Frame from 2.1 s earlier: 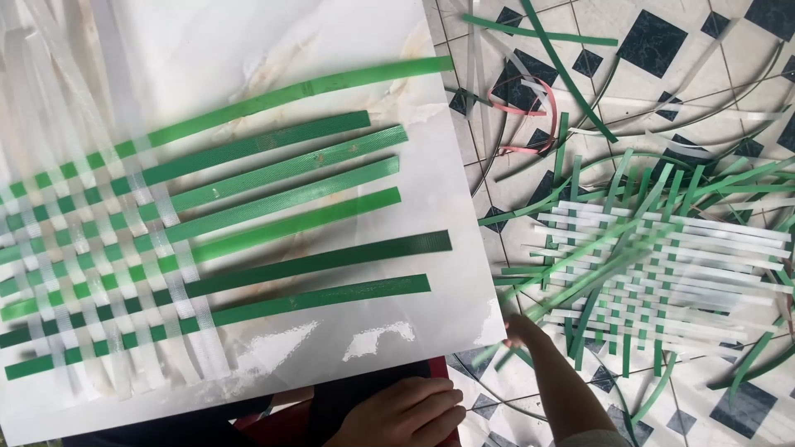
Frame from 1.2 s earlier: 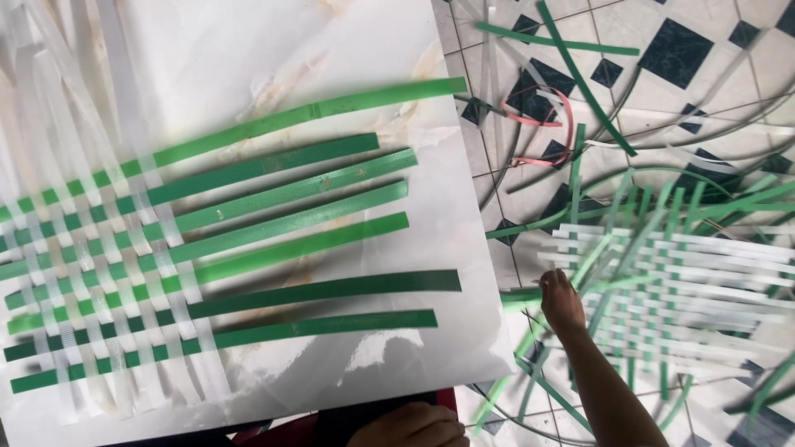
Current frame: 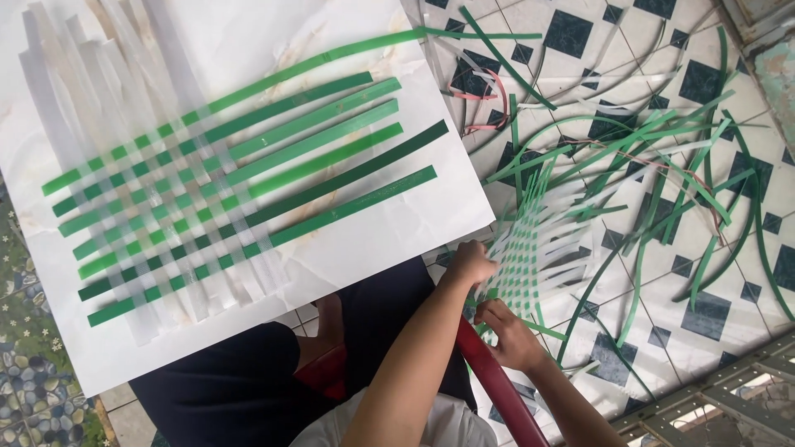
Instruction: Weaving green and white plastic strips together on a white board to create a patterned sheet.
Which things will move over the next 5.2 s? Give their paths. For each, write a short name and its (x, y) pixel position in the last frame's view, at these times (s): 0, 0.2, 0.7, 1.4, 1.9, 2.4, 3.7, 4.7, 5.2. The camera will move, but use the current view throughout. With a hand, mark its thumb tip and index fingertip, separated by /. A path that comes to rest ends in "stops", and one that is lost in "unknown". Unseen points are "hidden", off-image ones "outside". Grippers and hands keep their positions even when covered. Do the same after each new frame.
loosely woven bunch of green and white strips: (528, 255) (530, 251) (566, 249) (551, 243) (544, 243) (537, 236) (612, 262) (675, 243) (635, 241)
small bunch of translucent white strips: hidden hidden hidden hidden hidden hidden (535, 206) (582, 191) (395, 42)
left hand: (493, 263)/(483, 256) (492, 266)/(485, 266) (513, 269)/(509, 273) (520, 277)/(501, 281) (508, 289)/(507, 300) (516, 265)/(518, 283) (505, 254)/(505, 273) (500, 265)/(508, 269) (296, 189)/(318, 158)
right hand: (462, 335)/(472, 326) (483, 317)/(481, 314) (497, 296)/(533, 258) (504, 320)/(517, 261) (515, 315)/(520, 263) (545, 297)/(538, 265) (629, 306)/(630, 300) (745, 257)/(721, 257) unknown

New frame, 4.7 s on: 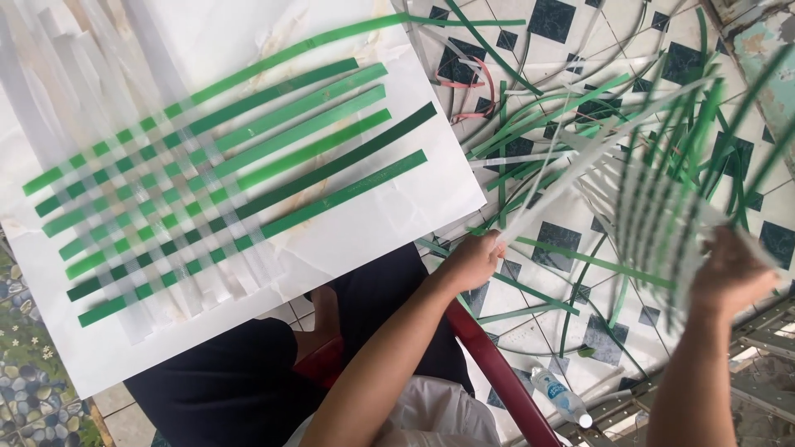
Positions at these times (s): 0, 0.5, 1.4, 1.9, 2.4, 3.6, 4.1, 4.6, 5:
loosely woven bunch of green and white strips: (665, 217) (634, 209) (578, 193) (593, 225) (624, 275) (532, 241) (545, 252) (534, 261) hidden
small bunch of translucent white strips: (571, 174) (386, 28) (155, 62) (154, 122) stops
dark green plastic strip: hidden hidden hidden (680, 139) (723, 216) hidden hidden (610, 81) (355, 78)
translucent white plastic strip: hidden hidden hidden hidden hidden hidden hidden outside (237, 40)
left hand: (495, 251)/(502, 255) (289, 178)/(309, 147) (172, 200)/(75, 171) (548, 272)/(519, 212) (580, 268)/(571, 192) (553, 243)/(544, 258) (548, 260)/(544, 266) (539, 276)/(538, 285) (520, 287)/(510, 285)

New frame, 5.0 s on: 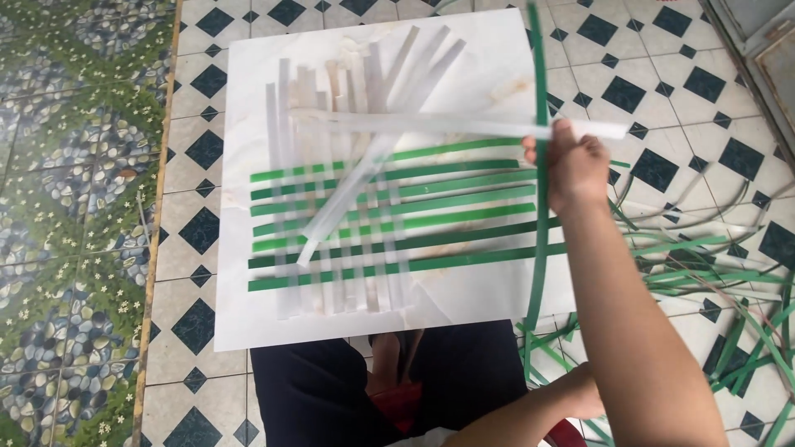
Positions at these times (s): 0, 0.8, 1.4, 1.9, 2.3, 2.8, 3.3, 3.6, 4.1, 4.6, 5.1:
loosely woven bunch of green and white strips: hidden hidden (589, 329) (630, 362) (652, 380) (645, 390) (702, 371) (684, 352) (654, 337) (622, 364) (555, 307)
dark green plastic strip: (542, 174) (476, 175) (434, 191) stops
translucent white plastic strip: (460, 125) (391, 131) (418, 134) stops
translucent white plastic strip: (460, 127) (395, 173) stops
bundle of long white strips: hidden hidden hidden (730, 404) (676, 433) (695, 436) outside outside (756, 394) (754, 329) (770, 349)
left hand: (621, 393)/(610, 388) (611, 381)/(609, 387) (625, 337)/(626, 345) (652, 365)/(640, 389) (675, 395)/(680, 403) (674, 394)/(693, 411) (718, 386)/(744, 398) (709, 366)/(740, 375) (684, 339)/(702, 350) (648, 369)/(662, 379) (557, 269)/(561, 314)
right hand: (562, 119)/(557, 130) (484, 132)/(483, 116) (705, 368)/(752, 329) (629, 387)/(665, 392) (690, 445)/(690, 435) outside outside outside (717, 435)/(693, 444) (676, 398)/(666, 390) (731, 381)/(707, 396)

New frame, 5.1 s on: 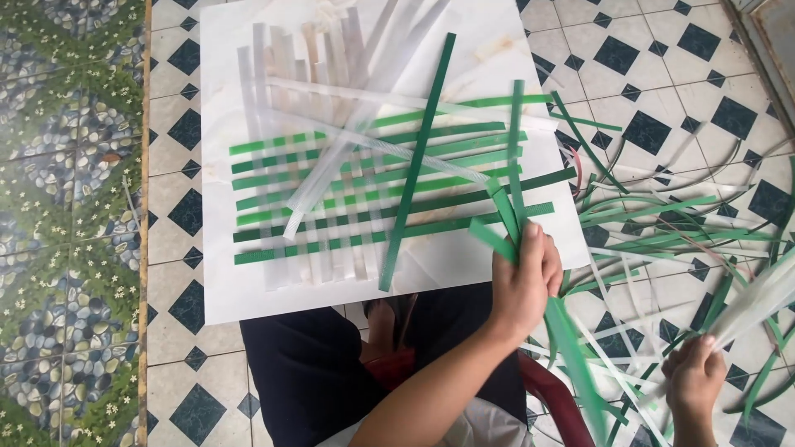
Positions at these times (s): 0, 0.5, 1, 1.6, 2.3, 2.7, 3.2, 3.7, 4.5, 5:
large green and white woven sheet: (342, 189) (342, 189) (342, 189) (342, 189) (342, 189) (342, 189) (342, 189) (342, 189) (314, 212) (269, 249)
loosely woven bunch of green and white strips: (534, 267) (543, 248) (539, 163) (456, 155) (423, 160) (421, 158) (461, 140) (446, 153) (491, 181) (578, 163)
small bunch of translucent white strips: (354, 122) (354, 122) (354, 122) (350, 110) (375, 130) (378, 129) (376, 134) (408, 150) (450, 163) hidden
dark green plastic strip: (417, 159) (417, 159) (417, 159) (417, 159) (400, 158) (405, 159) (399, 162) (420, 125) (461, 124) hidden
translucent white plastic strip: (410, 103) (410, 103) (410, 103) (410, 103) (410, 103) (410, 103) (410, 103) (410, 103) (465, 121) (420, 45)
translucent white plastic strip: (388, 149) (388, 149) (388, 149) (388, 149) (388, 149) (388, 149) (388, 149) (401, 128) (562, 58) hidden
bundle of long white strips: (752, 304) (565, 190) hidden hidden hidden hidden hidden hidden hidden hidden
left hand: (535, 229)/(541, 274) (510, 185)/(537, 220) (424, 122)/(440, 109) (356, 169)/(327, 132) (391, 187)/(364, 149) (400, 189)/(373, 163) (400, 184)/(379, 167) (424, 175)/(406, 151) (373, 111)/(386, 103) (266, 84)/(288, 71)
right hand: (713, 337)/(690, 352) (561, 355)/(585, 296) (554, 193)/(563, 227) (435, 147)/(437, 157) (403, 158)/(412, 164) (406, 157)/(408, 161) (438, 134)/(457, 137) (405, 154)/(440, 159) (466, 200)/(479, 236) (550, 173)/(568, 204)

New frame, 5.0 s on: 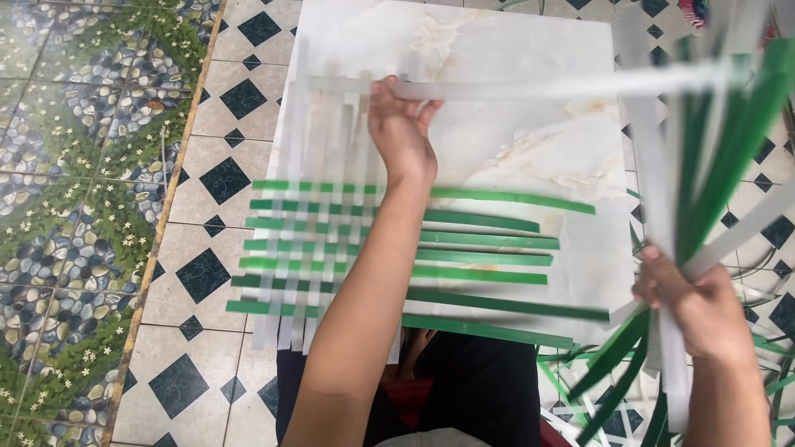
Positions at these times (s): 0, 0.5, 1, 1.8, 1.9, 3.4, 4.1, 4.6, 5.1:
large green and white woven sheet: (342, 251) (342, 251) (336, 245) (345, 215) stops
loosely woven bunch of green and white strips: (681, 248) (709, 248) (715, 222) (592, 151) (593, 153) (650, 144) (663, 150) (592, 166) (590, 184)
translucent white plastic strip: (528, 87) (581, 196) hidden hidden hidden hidden hidden hidden hidden
left hand: (378, 88)/(400, 80) (577, 152)/(594, 164) (403, 265)/(377, 219) (399, 234)/(383, 189) stops
right hand: (645, 250)/(659, 287) (669, 273)/(666, 254) (677, 216)/(671, 227) (560, 154)/(620, 151) (559, 155)/(622, 150) (633, 162)/(628, 180) (618, 126)/(630, 123) (574, 146)/(599, 138) (592, 146)/(609, 148)

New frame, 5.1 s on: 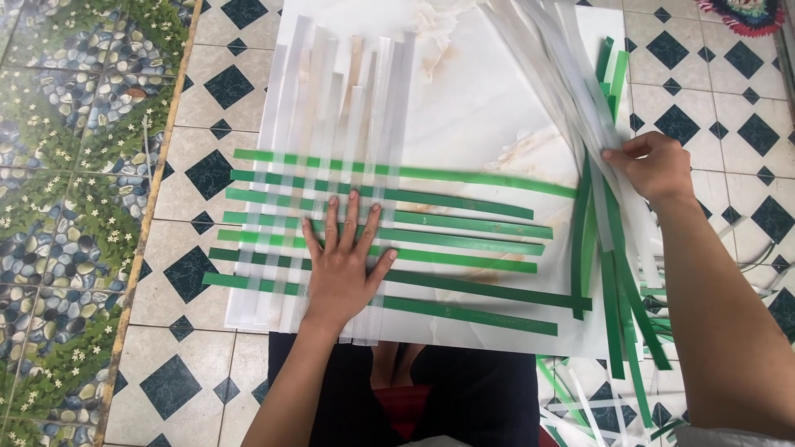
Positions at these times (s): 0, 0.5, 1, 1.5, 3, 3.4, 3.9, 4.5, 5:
translucent white plastic strip: (590, 106) (670, 132) (454, 273) (414, 344) (446, 375) (455, 374) (439, 383) (450, 367) (448, 370)
left hand: (396, 253)/(378, 205) (392, 259)/(373, 208) (353, 292)/(380, 258) (355, 281)/(366, 264) (378, 300)/(395, 284) (388, 308)/(395, 284) (389, 305)/(397, 279) (402, 258)/(396, 248) (380, 262)/(399, 237)
right hand: (604, 151)/(622, 153) (668, 143)/(673, 142) (502, 384)/(492, 368) (483, 437)/(475, 425) (461, 416)/(458, 391) (466, 412)/(461, 387) (448, 396)/(430, 399) (463, 392)/(438, 381) (462, 395)/(436, 381)

